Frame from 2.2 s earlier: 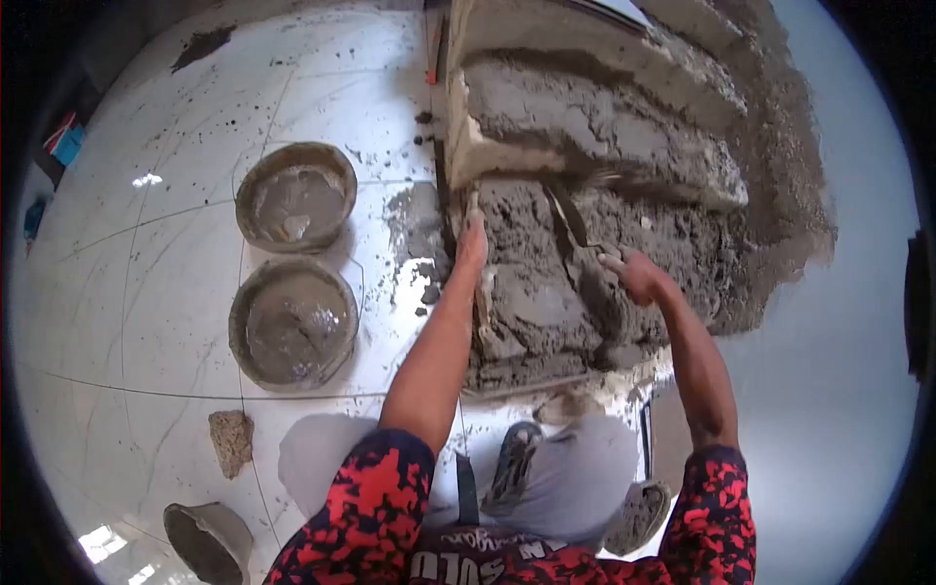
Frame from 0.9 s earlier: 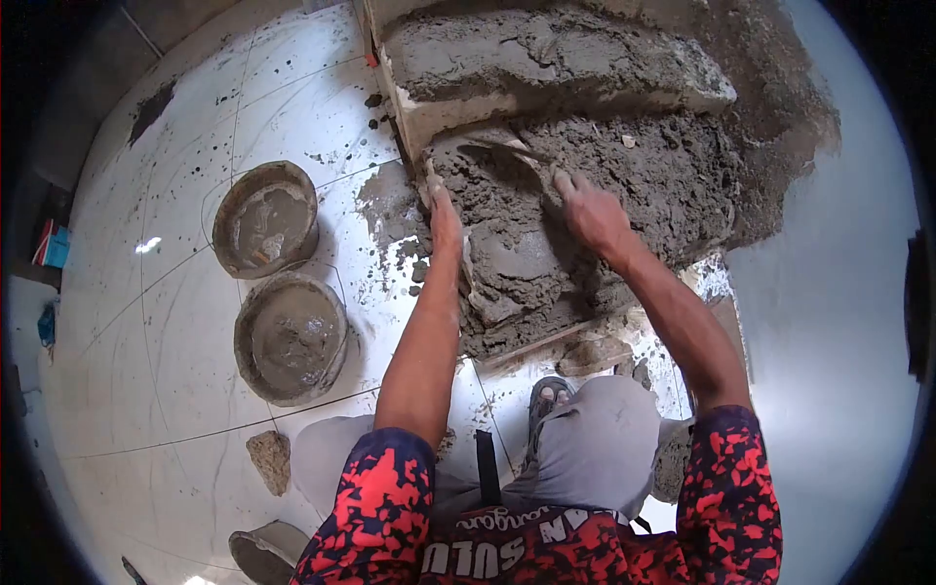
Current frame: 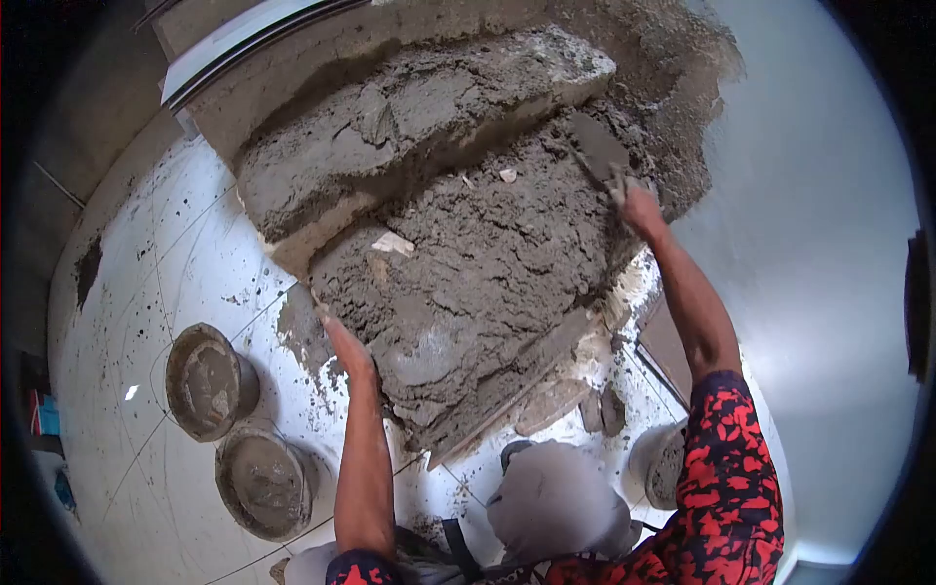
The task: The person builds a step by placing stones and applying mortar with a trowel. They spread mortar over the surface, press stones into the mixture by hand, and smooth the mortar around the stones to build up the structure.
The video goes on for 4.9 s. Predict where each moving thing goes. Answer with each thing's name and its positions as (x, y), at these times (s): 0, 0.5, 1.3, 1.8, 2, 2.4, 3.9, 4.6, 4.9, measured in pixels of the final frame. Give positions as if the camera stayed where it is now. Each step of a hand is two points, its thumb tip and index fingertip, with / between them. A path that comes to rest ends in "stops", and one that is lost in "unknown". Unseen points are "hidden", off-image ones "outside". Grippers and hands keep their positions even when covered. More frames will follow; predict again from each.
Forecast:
steel trowel with wooden handle: (607, 161) (597, 158) (594, 200) (603, 232) (581, 251) (585, 275) (447, 325) (481, 375) (488, 335)
left hand: (326, 316)/(326, 308) (327, 322)/(321, 311) (326, 320)/(333, 309) (327, 318)/(331, 311) (326, 318)/(332, 306) (321, 323)/(338, 307) (349, 353)/(352, 343) (353, 351)/(342, 340) (349, 352)/(342, 341)
right hand: (611, 192)/(622, 187) (612, 185)/(617, 178) (621, 236)/(618, 222) (610, 264)/(612, 257) (575, 259)/(577, 251) (581, 265)/(579, 267) (489, 323)/(475, 297) (519, 375)/(516, 346) (520, 322)/(540, 315)

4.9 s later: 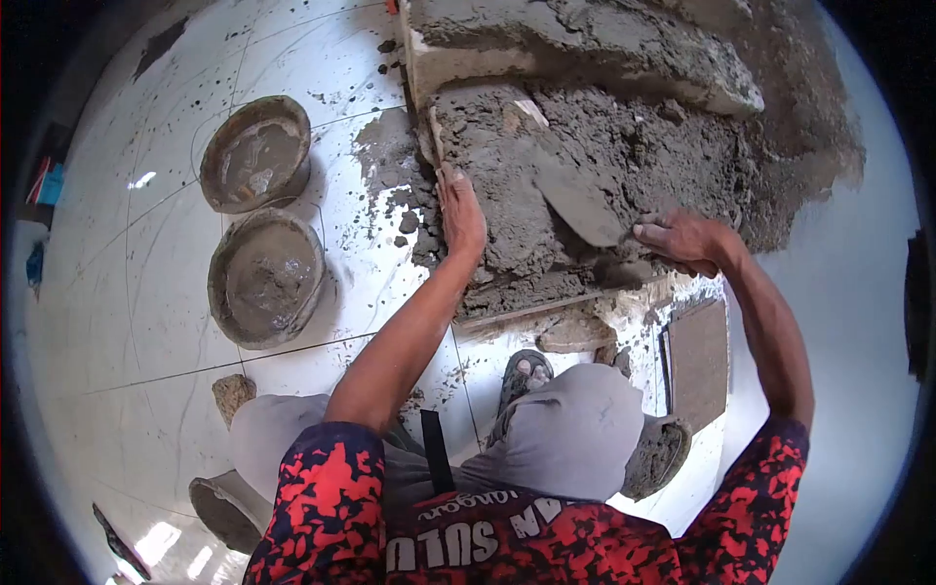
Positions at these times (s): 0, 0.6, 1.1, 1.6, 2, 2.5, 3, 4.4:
steel trowel with wooden handle: (600, 224) (700, 177) (658, 163) (701, 165) (757, 192) (749, 178) (747, 219) (656, 230)
left hand: (458, 172)/(442, 165) (450, 174)/(443, 169) (452, 173)/(450, 171) (453, 171)/(458, 166) (459, 166)/(469, 164) (455, 169)/(460, 163) (458, 168)/(461, 162) (452, 172)/(468, 170)
right hand: (641, 225)/(647, 235) (700, 202)/(705, 200) (692, 190)/(700, 188) (716, 195)/(719, 188) (758, 208)/(755, 215) (744, 195)/(744, 197) (739, 234)/(737, 240) (658, 214)/(653, 221)

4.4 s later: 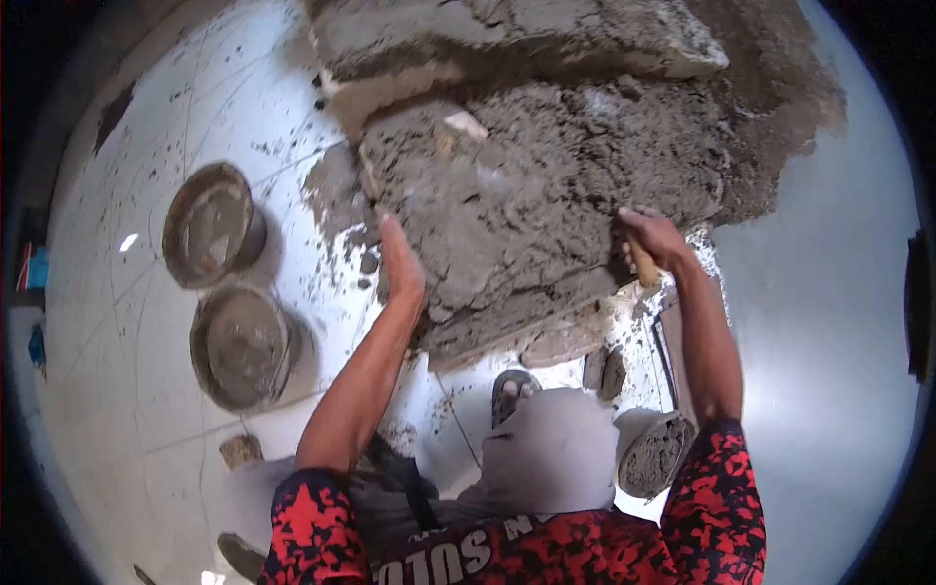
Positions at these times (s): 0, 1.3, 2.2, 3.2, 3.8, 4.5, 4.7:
steel trowel with wooden handle: (624, 227) (517, 328) (520, 252) (530, 303) (548, 288) (576, 262) (589, 291)
left hand: (386, 216)/(408, 205) (397, 279)/(423, 269) (381, 277)/(407, 277) (399, 302)/(413, 313) (404, 294)/(411, 296) (441, 268)/(406, 245) (442, 270)/(411, 243)
right hand: (624, 209)/(621, 217) (560, 346)/(542, 337) (582, 277)/(569, 253) (579, 321)/(570, 305) (597, 301)/(579, 282) (620, 292)/(616, 275) (628, 314)/(623, 297)

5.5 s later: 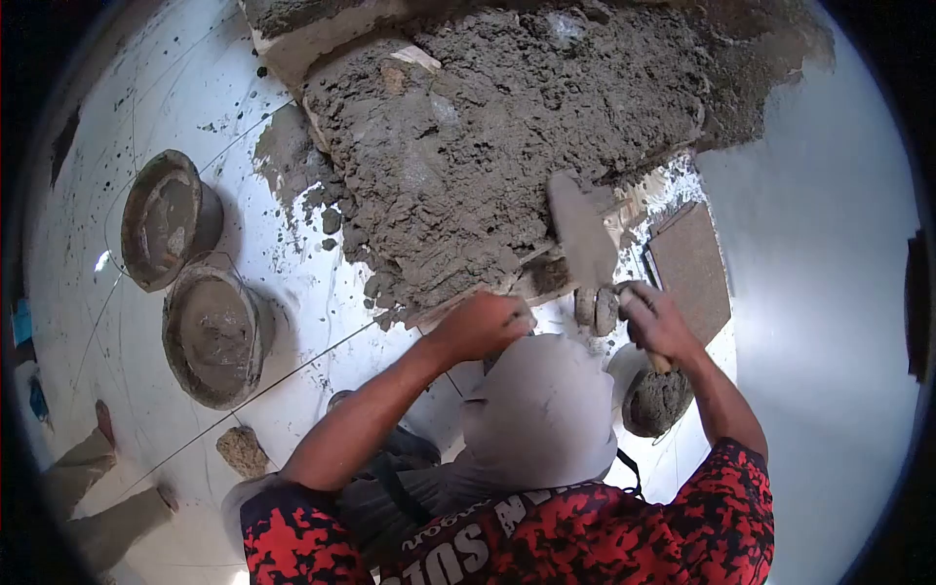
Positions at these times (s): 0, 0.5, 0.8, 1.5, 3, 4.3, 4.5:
steel trowel with wooden handle: (591, 257) (627, 236) (611, 268) (686, 162) (608, 114) (617, 242) (630, 254)
long thin formwork board: (486, 290) (494, 274) (485, 278) (493, 271) (488, 273) stops
left hand: (526, 319)/(520, 308) (496, 302)/(489, 278) (499, 304)/(491, 282) (511, 301)/(500, 272) (524, 292)/(507, 275) (524, 288)/(506, 280) (526, 287)/(504, 286)
right hand: (623, 298)/(620, 300) (650, 277)/(654, 280) (642, 296)/(646, 308) (675, 208)/(690, 206) (643, 161)/(644, 148) (644, 281)/(645, 274) (659, 286)/(662, 299)

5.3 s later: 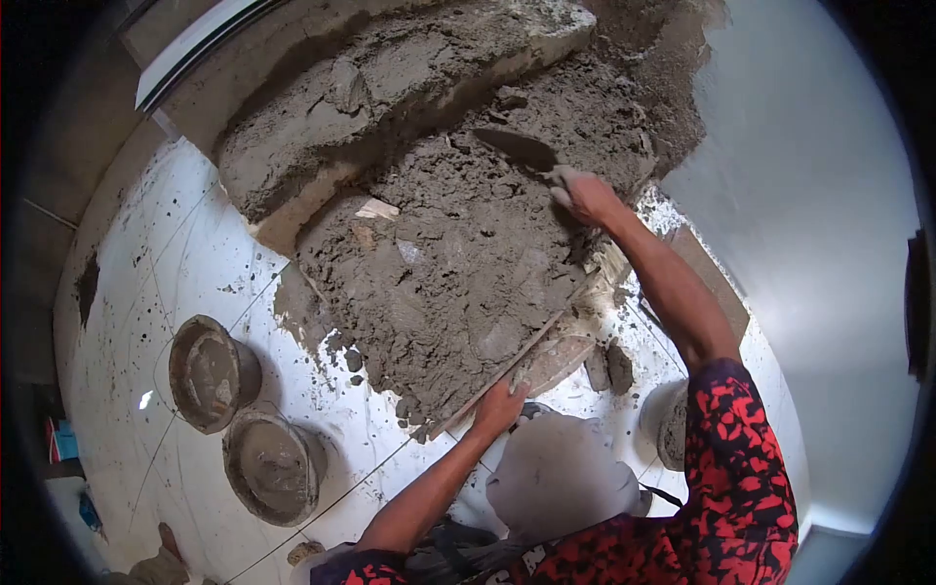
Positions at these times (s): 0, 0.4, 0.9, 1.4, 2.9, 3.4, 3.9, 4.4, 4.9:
steel trowel with wooden handle: (534, 155) (568, 190) (609, 284) (591, 291) (560, 321) (553, 335) (534, 340) (630, 270) (640, 283)
long thin formwork board: (502, 371) (501, 376) (499, 377) (503, 371) (495, 384) (485, 395) (490, 390) (503, 380) (504, 381)
left hand: (528, 383)/(513, 377) (532, 380)/(518, 370) (545, 369)/(538, 357) (543, 373)/(535, 364) (542, 372)/(534, 362) (532, 377)/(525, 359) (530, 385)/(522, 362) (532, 381)/(521, 360) (534, 376)/(523, 371)
right hand: (560, 193)/(569, 182) (599, 229)/(602, 216) (637, 317)/(636, 295) (623, 331)/(633, 329) (602, 337)/(598, 365) (596, 353)/(608, 345) (567, 328)/(575, 317) (661, 262)/(669, 255) (666, 283)/(677, 290)

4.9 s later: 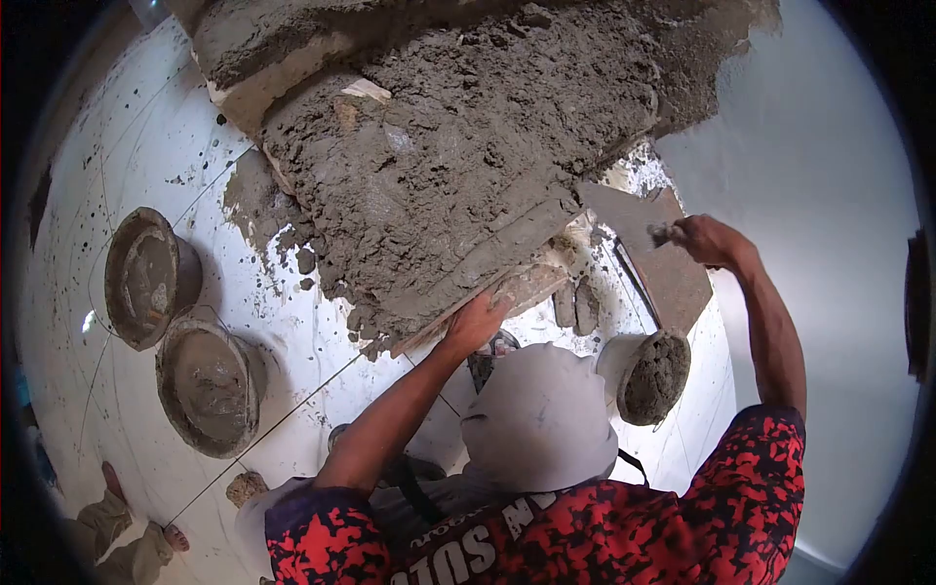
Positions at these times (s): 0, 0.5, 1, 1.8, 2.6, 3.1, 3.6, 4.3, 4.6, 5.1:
steel trowel with wooden handle: (641, 224) (662, 204) (634, 186) (627, 211) (613, 263) (603, 263) (646, 259) (640, 231) (650, 219) (586, 151)
right hand: (669, 231)/(675, 241) (694, 240)/(698, 231) (675, 191)/(676, 188) (646, 263)/(648, 250) (631, 333)/(638, 291) (625, 330)/(626, 301) (651, 295)/(662, 269) (663, 274)/(659, 249) (680, 268)/(678, 244) (633, 141)/(627, 131)

